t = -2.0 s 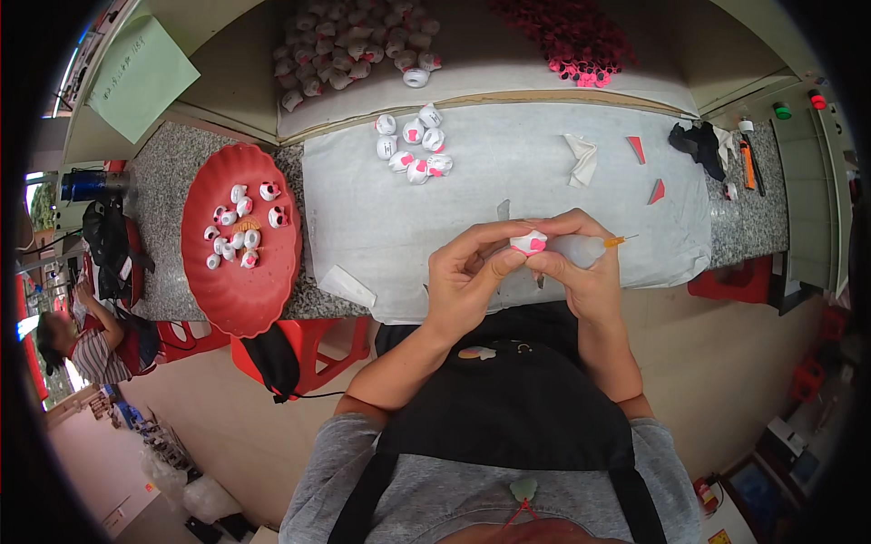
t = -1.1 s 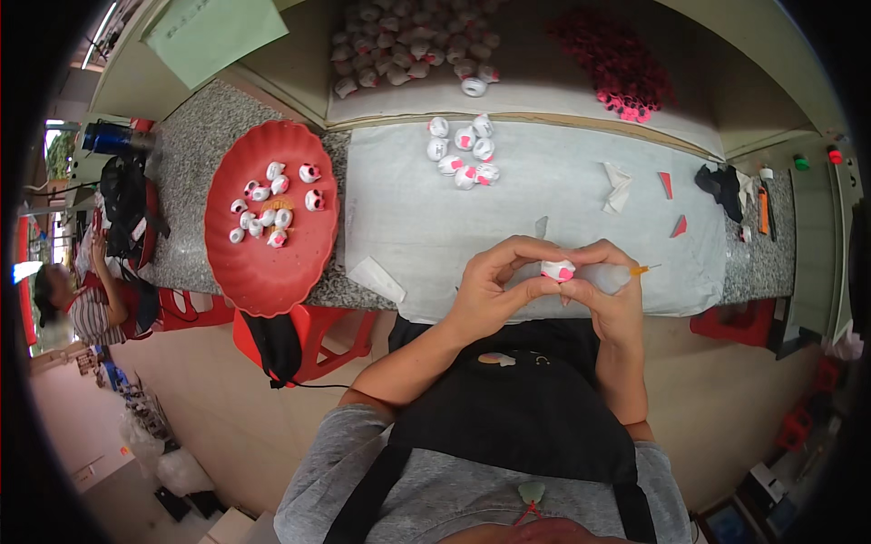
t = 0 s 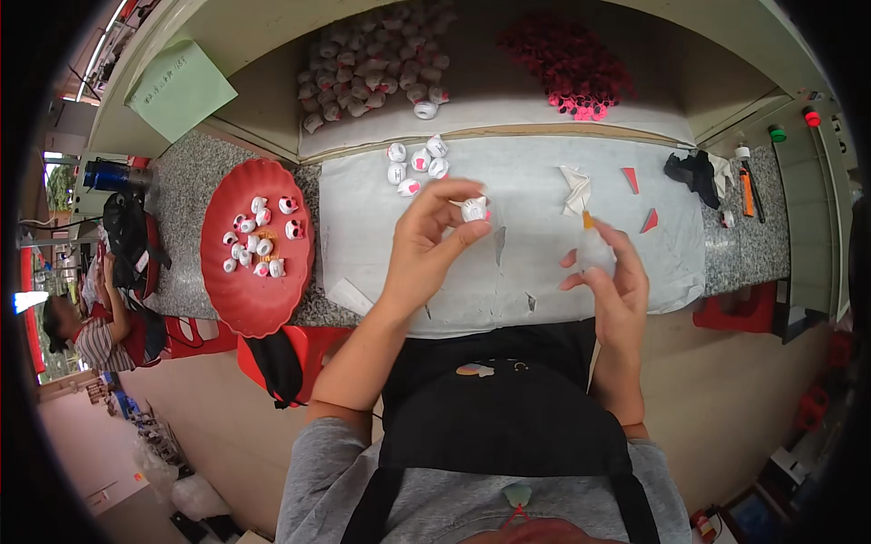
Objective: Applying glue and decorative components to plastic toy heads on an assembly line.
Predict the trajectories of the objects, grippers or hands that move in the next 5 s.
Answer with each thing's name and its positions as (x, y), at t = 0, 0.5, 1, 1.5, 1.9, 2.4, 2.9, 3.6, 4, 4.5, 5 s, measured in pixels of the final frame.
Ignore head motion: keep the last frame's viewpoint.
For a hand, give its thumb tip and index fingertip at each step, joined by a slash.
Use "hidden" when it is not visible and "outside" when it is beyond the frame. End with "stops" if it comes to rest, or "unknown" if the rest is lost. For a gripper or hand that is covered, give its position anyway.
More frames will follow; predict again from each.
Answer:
translucent glue bottle with orange needle tip: (595, 252) (609, 315) (577, 327) (584, 329) (581, 330) (578, 328) (613, 270) (577, 94) (569, 254) (570, 260) (550, 271)
white toy cat head with pink bow: (474, 209) (509, 244) (509, 248) (509, 253) (516, 253) (518, 256) (468, 226) (437, 224) (479, 233) (504, 249) (504, 263)
left hand: (481, 227)/(475, 198) (506, 265)/(500, 222) unknown
right hand: (587, 269)/(595, 246) (583, 327)/(636, 302) (541, 343)/(601, 322) (550, 342)/(609, 325) (547, 341)/(606, 323) (543, 339)/(601, 321) (586, 277)/(629, 254) (558, 98)/(571, 88) (518, 256)/(527, 246) (520, 263)/(526, 258) (497, 284)/(503, 243)

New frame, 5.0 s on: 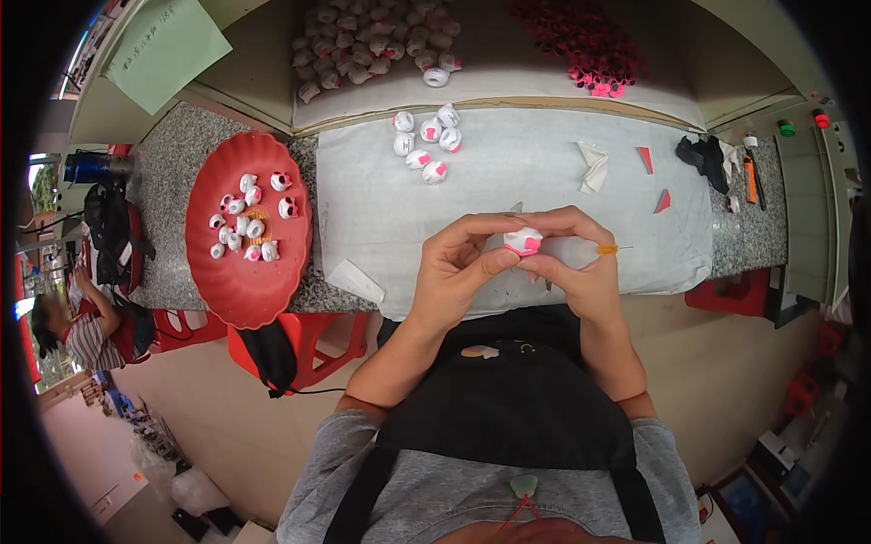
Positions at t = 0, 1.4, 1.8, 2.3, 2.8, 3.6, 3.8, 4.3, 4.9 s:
translucent glue bottle with orange needle tip: (576, 252) (579, 250) (558, 231) (575, 233) (619, 230) (619, 303) (614, 301) (618, 301) (610, 301)
white toy cat head with pink bow: (523, 242) (536, 250) (511, 232) (282, 257) stops
white toy cat head with pink bow: (434, 171) (434, 171) (434, 171) (433, 171) (491, 199) (527, 226) (527, 228) (530, 228) (535, 236)
tiny pink toy sunglasses: (524, 254) (536, 260) (510, 242) hidden hidden hidden hidden hidden hidden
left hand: (511, 259)/(516, 227) (522, 268)/(524, 240) (500, 249)/(497, 225) (420, 196)/(417, 175) (491, 215)/(490, 189) (532, 249)/(521, 206) (533, 251)/(523, 208) (535, 252)/(526, 207) (539, 259)/(537, 219)
right hand: (521, 265)/(526, 221) (538, 264)/(534, 238) (516, 244)/(507, 220) (542, 241)/(541, 193) (619, 250)/(625, 215) (574, 318)/(634, 291) stops

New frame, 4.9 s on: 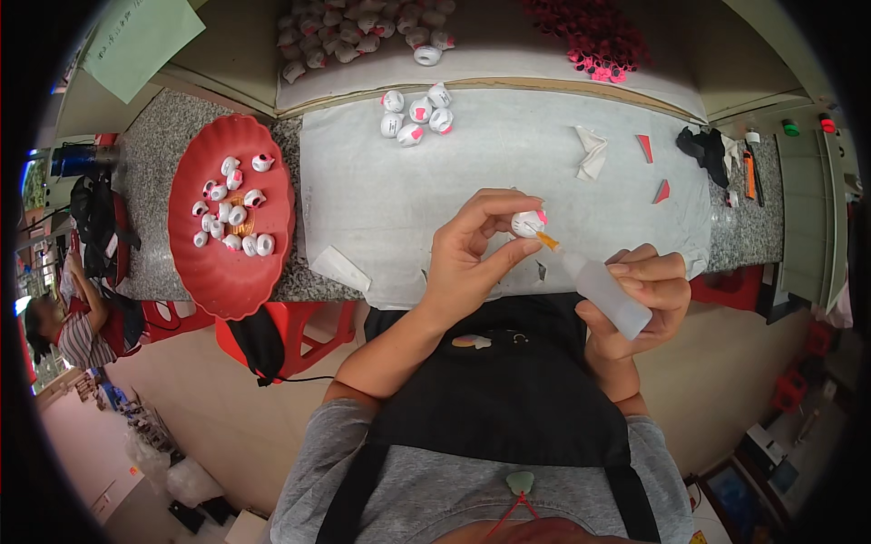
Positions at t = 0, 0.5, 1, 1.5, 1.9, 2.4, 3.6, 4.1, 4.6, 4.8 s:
translucent glue bottle with orange needle tip: (608, 295) (629, 248) (567, 23) (597, 177) (578, 218) (572, 237) (573, 237) (642, 187) (542, 249) (569, 240)
white toy cat head with pink bow: (529, 223) (484, 191) (432, 185) (465, 189) (504, 208) (522, 226) (519, 228) (496, 212) (473, 222) (479, 214)
tiny pink toy sunglasses: hidden hidden hidden (529, 184) (512, 217) (524, 237) (525, 238) (508, 222) (501, 221) (497, 221)
crumpled white tissue: (591, 152) (591, 152) (591, 152) (591, 152) (591, 152) (591, 152) (591, 152) (591, 152) (486, 221) (519, 216)
left hand: (533, 247)/(532, 205) (492, 216)/(481, 171) (446, 207)/(426, 163) (477, 212)/(466, 172) (503, 226)/(507, 193) (511, 246)/(519, 208) (512, 243)/(521, 210) (495, 224)/(501, 198) (485, 221)/(488, 192) (486, 221)/(489, 192)
right hand: (566, 310)/(629, 287) (600, 259)/(644, 234) (558, 32)/(569, 14) (544, 183)/(554, 175) (527, 224)/(539, 214) (524, 252)/(533, 207) (525, 245)/(528, 211) (603, 177)/(607, 147) (516, 233)/(508, 214) (549, 225)/(544, 204)

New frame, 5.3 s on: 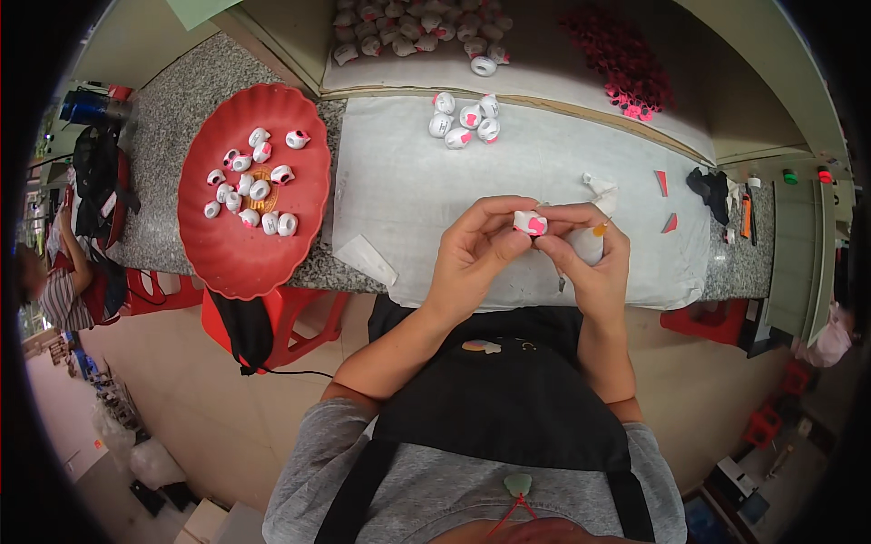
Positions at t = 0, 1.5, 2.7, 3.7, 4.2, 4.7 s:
translucent glue bottle with orange needle tip: (587, 243) (679, 292) (637, 321) (635, 311) (649, 122) (637, 112)
white toy cat head with pink bow: (531, 223) (296, 181) stops
white toy cat head with pink bow: (440, 125) (566, 220) (563, 232) (561, 229) (491, 185) (492, 189)
left hand: (525, 236)/(529, 204) (559, 244)/(559, 200) (558, 259)/(554, 211) (555, 255)/(558, 215) (497, 208)/(482, 162) (496, 213)/(482, 167)
right hand: (541, 244)/(545, 212) (668, 297)/(697, 273) (600, 326)/(653, 312) (599, 315)/(649, 301) (630, 125)/(631, 109) (607, 110)/(611, 99)

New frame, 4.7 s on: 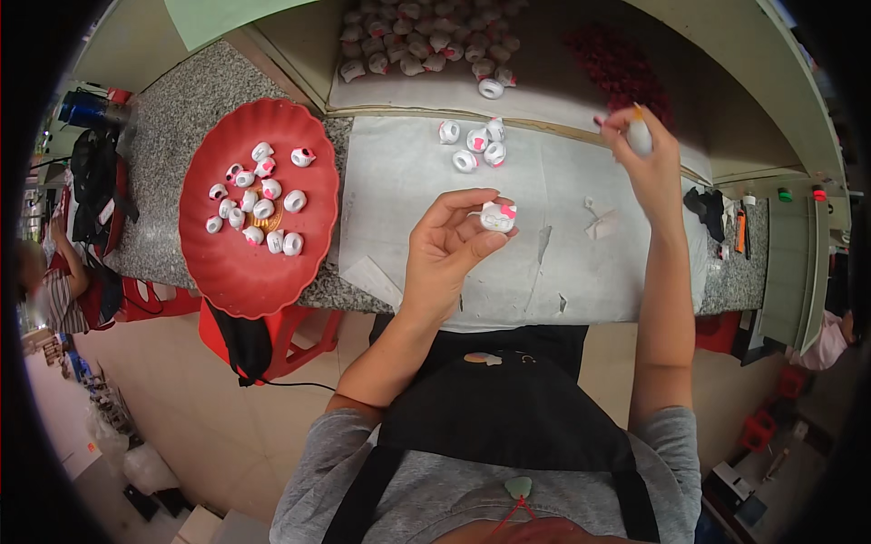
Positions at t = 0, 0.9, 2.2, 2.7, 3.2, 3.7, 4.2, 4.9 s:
translucent glue bottle with orange needle tip: (638, 136) (613, 270) (597, 277) (594, 277) (594, 261) (623, 272) (668, 325) (629, 344)
white toy cat head with pink bow: (498, 216) (537, 245) (543, 259) (538, 265) (407, 196) (278, 138) stops
white toy cat head with pink bow: (464, 160) (464, 160) (464, 160) (464, 160) (464, 160) (501, 204) (561, 250) (557, 256)
tiny pink toy sunglasses: (599, 121) (550, 262) (552, 273) (550, 277) hidden hidden hidden hidden
left hand: (501, 239)/(488, 193) (542, 266)/(544, 234) (542, 278)/(549, 245) (540, 278)/(544, 249) (373, 193)/(371, 165) (507, 219)/(510, 195) (558, 269)/(553, 230) (554, 275)/(550, 233)
right hand: (608, 134)/(613, 122) (563, 270)/(575, 261) (552, 282)/(558, 250) (552, 282)/(552, 253) (567, 271)/(583, 217) (616, 287)/(616, 249) (647, 338)/(680, 309) (592, 355)/(644, 335)

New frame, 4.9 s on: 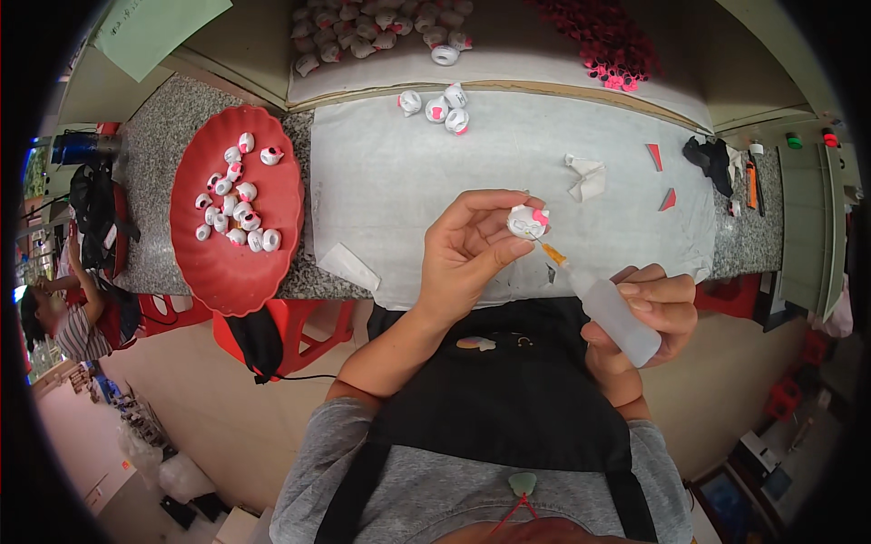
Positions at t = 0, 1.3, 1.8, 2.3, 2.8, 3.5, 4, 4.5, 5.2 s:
translucent glue bottle with orange needle tip: (616, 318) (615, 316) (618, 306) (605, 53) (605, 69) (615, 246) (604, 248) (588, 246) (587, 250)
white toy cat head with pink bow: (528, 222) (533, 230) (531, 220) (433, 182) (446, 183) (529, 214) (545, 227) (547, 242) (542, 242)
tiny pink toy sunglasses: hidden hidden hidden hidden (569, 70) (551, 242) (541, 238) (543, 253) (542, 253)
left hand: (527, 244)/(519, 197) (535, 256)/(532, 212) (529, 245)/(528, 202) (438, 207)/(418, 160) (455, 207)/(439, 163) (522, 233)/(525, 195) (534, 247)/(541, 213) (531, 258)/(542, 226) (528, 258)/(537, 225)
right hand: (573, 332)/(634, 307) (570, 328)/(631, 306) (575, 315)/(637, 292) (595, 65)/(599, 41) (577, 78)/(576, 53) (562, 249)/(575, 239) (556, 244)/(567, 233) (540, 262)/(550, 225) (543, 259)/(545, 224)

